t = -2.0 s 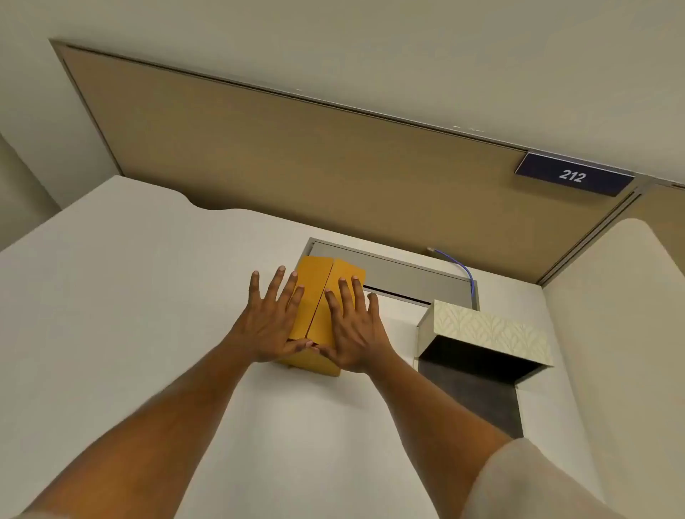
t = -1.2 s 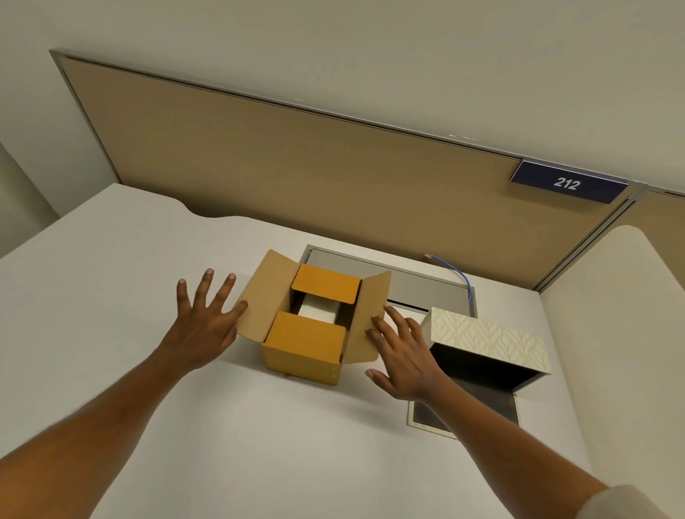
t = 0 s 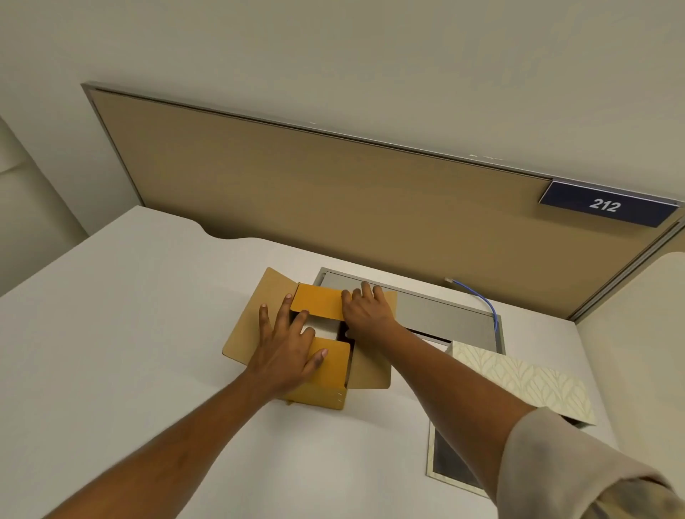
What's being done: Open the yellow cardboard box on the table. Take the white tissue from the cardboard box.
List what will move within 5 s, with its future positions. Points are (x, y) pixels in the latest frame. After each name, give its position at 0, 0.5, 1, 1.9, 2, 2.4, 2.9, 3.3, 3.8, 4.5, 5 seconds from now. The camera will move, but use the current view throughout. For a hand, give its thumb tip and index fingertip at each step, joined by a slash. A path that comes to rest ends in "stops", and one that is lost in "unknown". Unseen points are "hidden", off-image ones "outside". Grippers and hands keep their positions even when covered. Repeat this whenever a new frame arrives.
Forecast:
stack of white tissues: (323, 330) (323, 330) (323, 330) (317, 342) (317, 343) (317, 353) (317, 352) (317, 351) (314, 346) stops
left hand: (325, 349)/(303, 345) (298, 381)/(282, 388) (294, 417)/(273, 432) (322, 366)/(307, 329) (321, 368)/(308, 330) (329, 380)/(296, 345) (332, 381)/(298, 353) (335, 379)/(302, 348) (329, 359)/(303, 332) (326, 342)/(309, 314) (329, 345)/(305, 324)
right hand: (349, 327)/(352, 295) (360, 293)/(368, 295) (365, 289)/(382, 277) (331, 341)/(312, 318) (329, 341)/(307, 320) (333, 342)/(307, 324) (334, 343)/(311, 324) (336, 338)/(320, 320) (341, 339)/(315, 303) (343, 333)/(313, 299) (338, 326)/(325, 306)

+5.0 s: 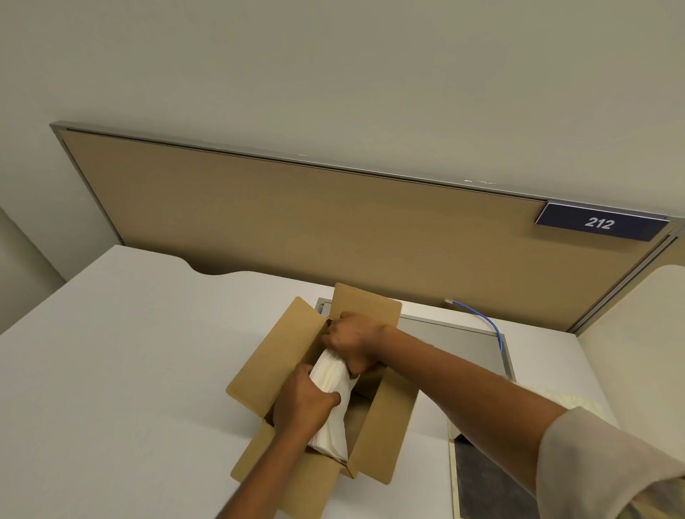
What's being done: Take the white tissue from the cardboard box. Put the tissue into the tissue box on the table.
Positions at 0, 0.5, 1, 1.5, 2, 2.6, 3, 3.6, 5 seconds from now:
stack of white tissues: (332, 398) (334, 392) (371, 393) (527, 467) (545, 505) (531, 490) (521, 486) (520, 488) (528, 488)
left hand: (341, 392)/(312, 369) (342, 384)/(310, 360) (376, 397)/(356, 354) (510, 499)/(484, 407) outside/(513, 455) outside/(526, 458) outside/(514, 447) (484, 507)/(512, 442) (495, 486)/(471, 393)
right hand: (347, 368)/(331, 347) (349, 361)/(329, 335) (406, 361)/(389, 328) (532, 450)/(535, 437) (578, 508)/(561, 485) (548, 478)/(547, 439) (531, 512)/(545, 465) outside/(545, 459) (558, 495)/(562, 414)

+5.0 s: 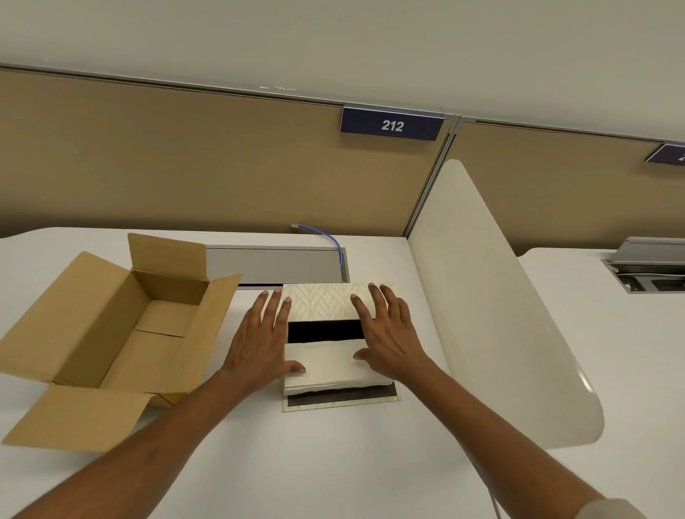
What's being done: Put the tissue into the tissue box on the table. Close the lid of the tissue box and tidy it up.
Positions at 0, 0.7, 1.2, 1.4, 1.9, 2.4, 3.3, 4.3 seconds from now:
cream patterned tissue box: (337, 324) (337, 324) (337, 324) (337, 324) (337, 324) (339, 325) (345, 346) (343, 353)
left hand: (305, 373)/(284, 302) (281, 352)/(267, 346) (300, 362)/(285, 358) (301, 363)/(285, 358) (304, 361)/(287, 355) (316, 365)/(270, 317) (300, 396)/(299, 351) (295, 412)/(302, 356)
right hand: (356, 365)/(358, 300) (366, 362)/(365, 304) (362, 352)/(363, 301) (362, 353)/(363, 300) (363, 353)/(362, 299) (366, 357)/(363, 300) (372, 369)/(375, 342) (383, 392)/(382, 345)

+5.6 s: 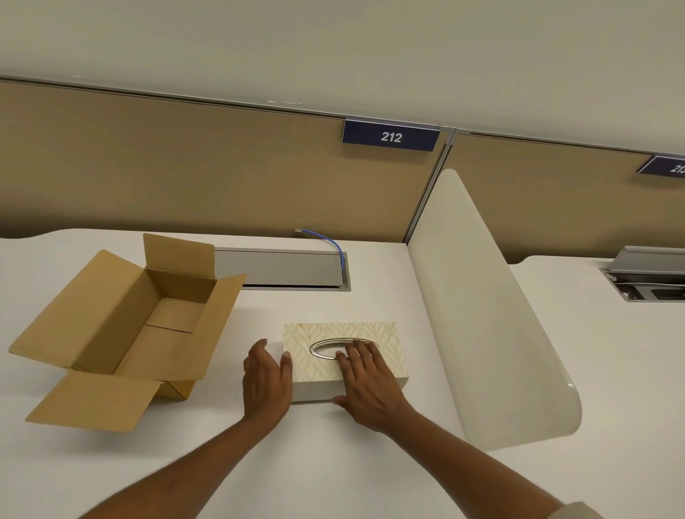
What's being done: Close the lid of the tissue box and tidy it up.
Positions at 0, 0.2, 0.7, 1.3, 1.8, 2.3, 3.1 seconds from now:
left hand: (287, 355)/(269, 344) (267, 356)/(267, 362) (274, 354)/(283, 358) (279, 355)/(289, 352) (298, 374)/(284, 357) (315, 365)/(292, 327) (326, 400)/(312, 352)
right hand: (333, 400)/(346, 356) (326, 386)/(334, 352) (324, 364)/(334, 339) (325, 358)/(332, 334) (326, 354)/(333, 330) (325, 366)/(332, 340) (337, 388)/(356, 345)

